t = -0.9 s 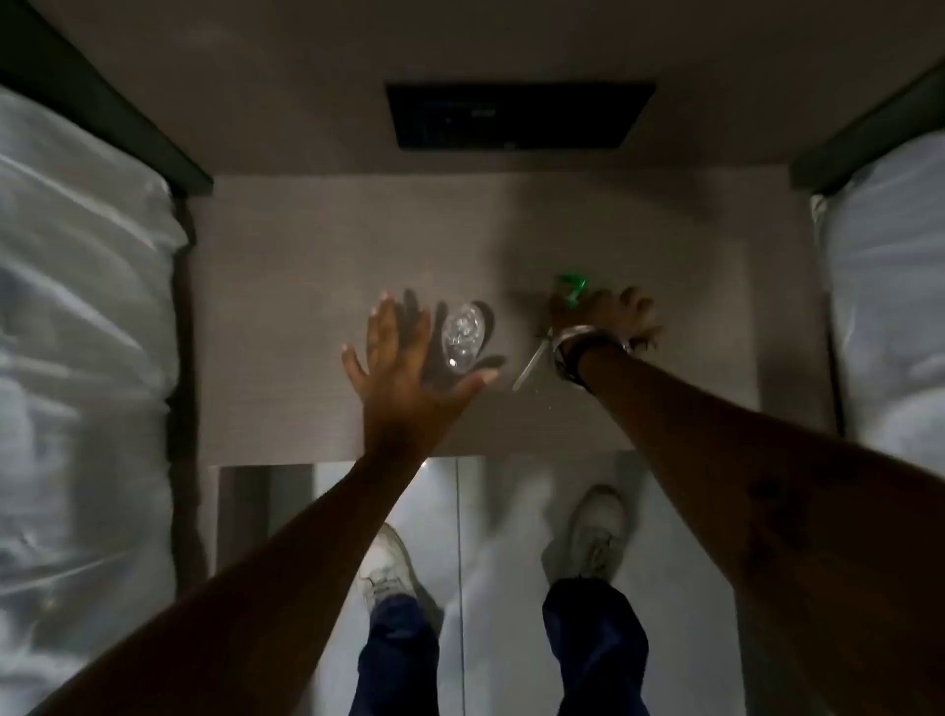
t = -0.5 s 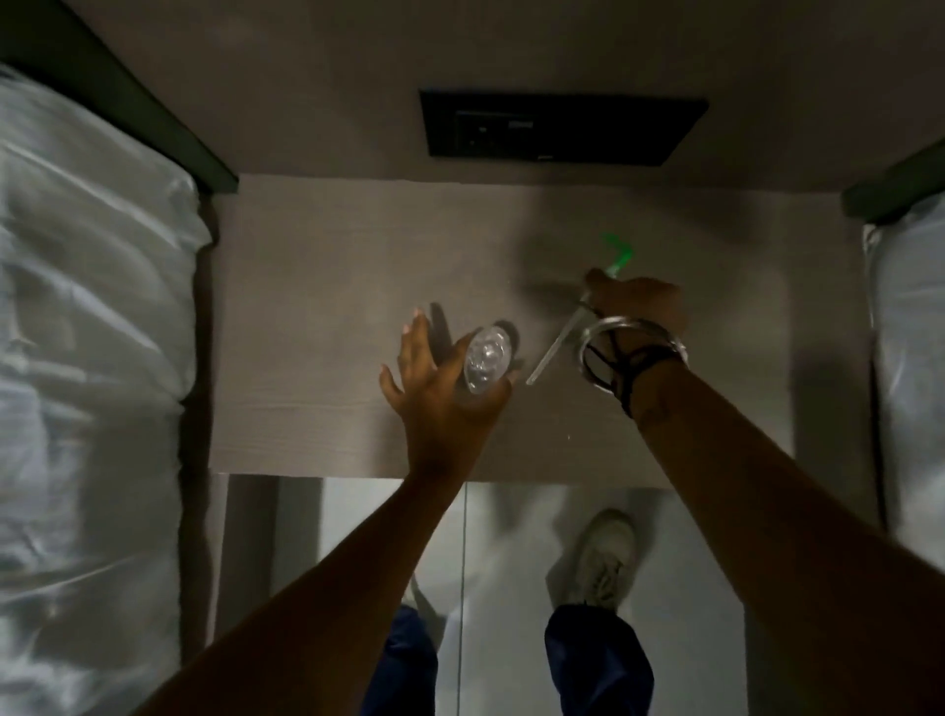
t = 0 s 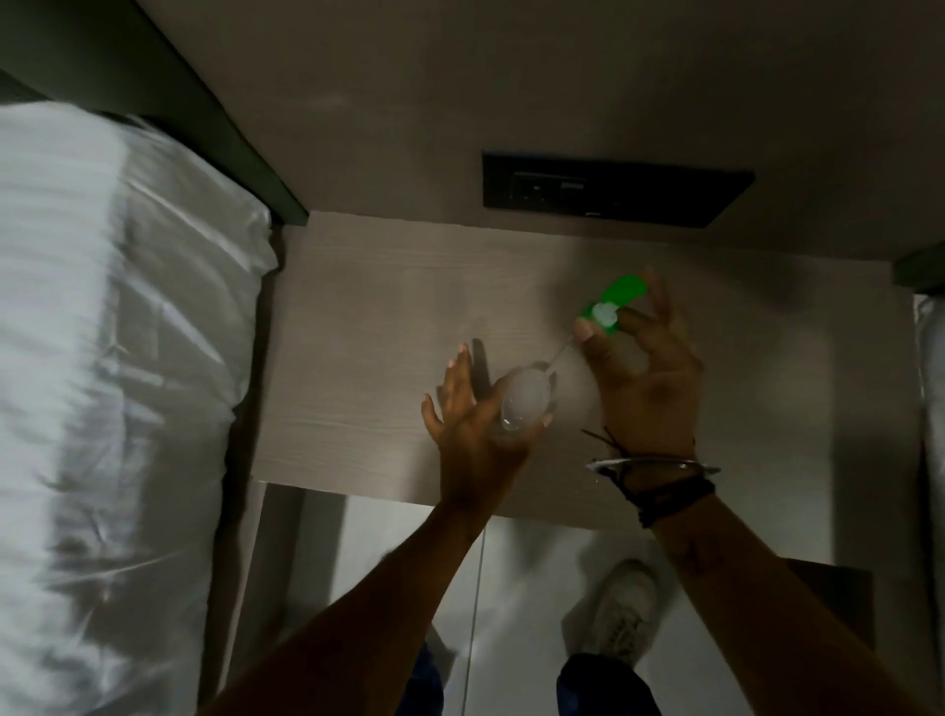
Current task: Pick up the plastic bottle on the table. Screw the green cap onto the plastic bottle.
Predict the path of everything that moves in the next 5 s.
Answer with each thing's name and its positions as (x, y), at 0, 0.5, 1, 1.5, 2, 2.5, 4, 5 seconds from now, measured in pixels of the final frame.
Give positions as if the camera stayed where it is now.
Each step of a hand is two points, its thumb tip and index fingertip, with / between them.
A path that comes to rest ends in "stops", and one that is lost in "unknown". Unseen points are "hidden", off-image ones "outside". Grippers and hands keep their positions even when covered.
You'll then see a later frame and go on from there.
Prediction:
small clear plastic bottle: (524, 399) (501, 401) (503, 398) (501, 404) (500, 408) (504, 403) (498, 410) (548, 376)
green pump cap with tube: (608, 307) (520, 384) (527, 386) (518, 392) (522, 381) (523, 384) (525, 389) (586, 373)
left hand: (548, 419)/(515, 373) (524, 401)/(507, 373) (527, 408)/(507, 368) (527, 409)/(506, 374) (526, 406)/(504, 368) (509, 398)/(504, 371) (523, 405)/(506, 363) (557, 405)/(562, 348)
right hand: (580, 321)/(598, 302) (516, 405)/(515, 367) (523, 407)/(513, 363) (499, 419)/(515, 344) (498, 406)/(515, 363) (481, 422)/(509, 348) (504, 408)/(510, 391) (576, 381)/(607, 377)

